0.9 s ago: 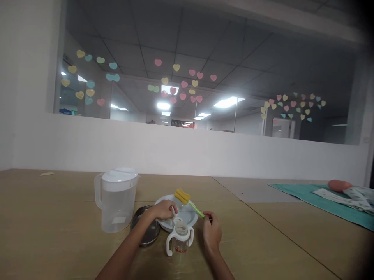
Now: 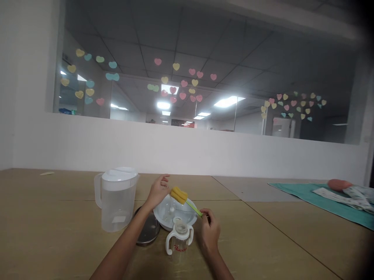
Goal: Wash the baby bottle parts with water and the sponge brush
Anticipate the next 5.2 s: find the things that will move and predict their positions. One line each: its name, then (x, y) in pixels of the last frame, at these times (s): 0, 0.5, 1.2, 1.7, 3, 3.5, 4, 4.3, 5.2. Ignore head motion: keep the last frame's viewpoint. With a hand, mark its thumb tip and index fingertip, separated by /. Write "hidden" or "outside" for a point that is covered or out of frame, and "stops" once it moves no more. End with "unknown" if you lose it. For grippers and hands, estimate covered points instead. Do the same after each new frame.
yellow sponge brush with green handle: (188, 201) (181, 213) (189, 207) (186, 208) (190, 202) (188, 199) (188, 199) (189, 199) (191, 206)
nipple with weighted straw: (169, 194) (166, 188) (171, 189) (171, 190) (145, 218) (145, 221) hidden hidden (147, 224)
clear plastic bottle cap: (167, 208) (167, 208) (167, 208) (167, 208) (167, 208) (167, 208) (174, 205) (177, 203) (178, 192)
left hand: (169, 189)/(170, 177) (167, 177)/(163, 172) (170, 181)/(167, 174) (173, 184)/(173, 178) (149, 209)/(154, 198) (153, 207)/(157, 198) (180, 218)/(179, 215) (178, 207)/(177, 202) (177, 197)/(179, 186)
right hand: (205, 214)/(201, 212) (201, 217)/(196, 218) (207, 215)/(202, 215) (205, 215)/(202, 215) (206, 216)/(201, 214) (203, 212)/(200, 209) (203, 212)/(200, 209) (205, 212)/(201, 209) (209, 214)/(207, 215)

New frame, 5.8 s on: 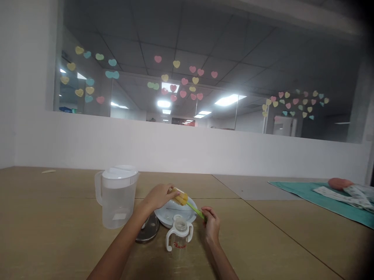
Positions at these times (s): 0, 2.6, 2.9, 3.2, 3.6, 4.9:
yellow sponge brush with green handle: (189, 205) hidden (193, 199) (191, 194) (191, 191) (195, 193)
clear plastic bottle cap: (175, 192) (174, 187) (174, 186) (173, 187) (170, 186) hidden
left hand: (178, 191)/(175, 191) (171, 186)/(174, 182) (171, 184)/(174, 181) (169, 185)/(174, 182) (167, 183)/(171, 180) (150, 219)/(153, 214)

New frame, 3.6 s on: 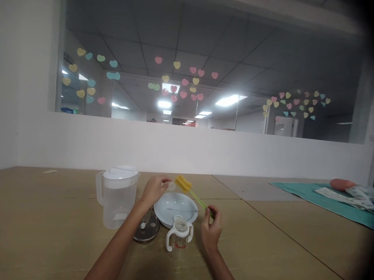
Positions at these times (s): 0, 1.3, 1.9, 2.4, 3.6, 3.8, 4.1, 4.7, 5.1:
yellow sponge brush with green handle: (191, 191) (196, 193) (183, 211) (183, 212) (184, 216) (185, 216) (187, 209) (200, 201) (188, 202)
white screw collar ring: (178, 217) (178, 217) (178, 217) (178, 217) (170, 215) (170, 214) (171, 202) (169, 188) (168, 186)
left hand: (168, 183)/(172, 180) (150, 219)/(154, 214) (151, 208)/(154, 208) (159, 216)/(165, 208) (169, 217)/(172, 211) (169, 215)/(171, 210) (173, 199)/(174, 198) (172, 187)/(170, 190) (172, 181)/(169, 186)
right hand: (209, 209)/(209, 207) (209, 209)/(210, 207) (202, 217)/(198, 213) (203, 216)/(197, 213) (205, 214)/(200, 219) (206, 215)/(201, 219) (208, 213)/(204, 215) (207, 212)/(205, 211) (205, 211)/(205, 206)

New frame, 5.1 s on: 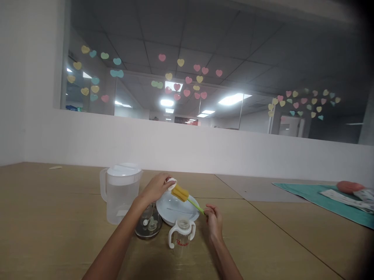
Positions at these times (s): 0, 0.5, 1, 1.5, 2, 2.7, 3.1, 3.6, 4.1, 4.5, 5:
yellow sponge brush with green handle: (190, 201) (196, 194) (191, 197) (190, 196) (195, 192) (201, 188) (202, 194) (192, 195) (185, 199) (196, 200) (200, 206)
clear baby bottle with white handles: (183, 233) (183, 233) (183, 233) (183, 233) (183, 233) (186, 221) (171, 187) (166, 184) (172, 190) (167, 186) (182, 196)
white screw collar ring: (171, 184) (176, 184) (176, 182) (154, 214) (151, 224) stops
left hand: (175, 179)/(172, 184) (175, 178)/(176, 182) (175, 183)/(176, 181) (153, 216)/(154, 208) (168, 218)/(163, 210) (186, 227)/(194, 206) (177, 194)/(179, 178) (170, 189)/(176, 182) (174, 196)/(182, 191) (170, 188)/(178, 188) (185, 193)/(185, 175)

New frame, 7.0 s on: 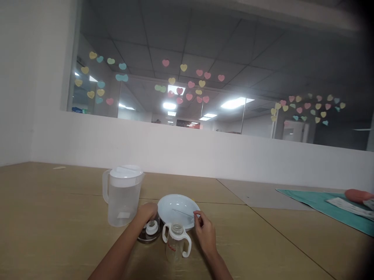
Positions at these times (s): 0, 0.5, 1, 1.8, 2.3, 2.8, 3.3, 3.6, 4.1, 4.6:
nipple with weighted straw: hidden hidden hidden (160, 187) (176, 178) (180, 190) (181, 196) (181, 195) (183, 197) (184, 198)
right hand: (195, 213)/(192, 214) (195, 213)/(192, 214) (196, 214)/(193, 214) (200, 213)/(198, 211) (195, 215)/(192, 216) (213, 209)/(211, 211) (218, 209)/(217, 210) (219, 209)/(218, 210) stops

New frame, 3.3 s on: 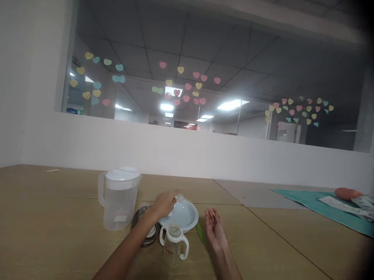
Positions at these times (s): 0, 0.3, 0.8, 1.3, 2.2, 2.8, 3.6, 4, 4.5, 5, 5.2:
nipple with weighted straw: (178, 198) (178, 197) (180, 198) (181, 199) (184, 198) (185, 200) (185, 203) (186, 201) (188, 202) (190, 205) (190, 206)
left hand: (175, 200)/(182, 196) (173, 200)/(180, 190) (175, 197)/(179, 196) (175, 196)/(179, 197) (179, 198)/(182, 198) (179, 199)/(182, 200) (181, 202)/(183, 202) (182, 201)/(184, 203) (183, 201)/(185, 205) unknown
right hand: (214, 210)/(214, 211) (216, 209)/(214, 211) (216, 209)/(215, 211) (218, 210)/(216, 212) (209, 210)/(211, 210) (211, 209)/(214, 211) (202, 211)/(205, 209) (203, 210)/(206, 209) (200, 210)/(202, 208) (196, 212)/(197, 211) (206, 208)/(202, 207)

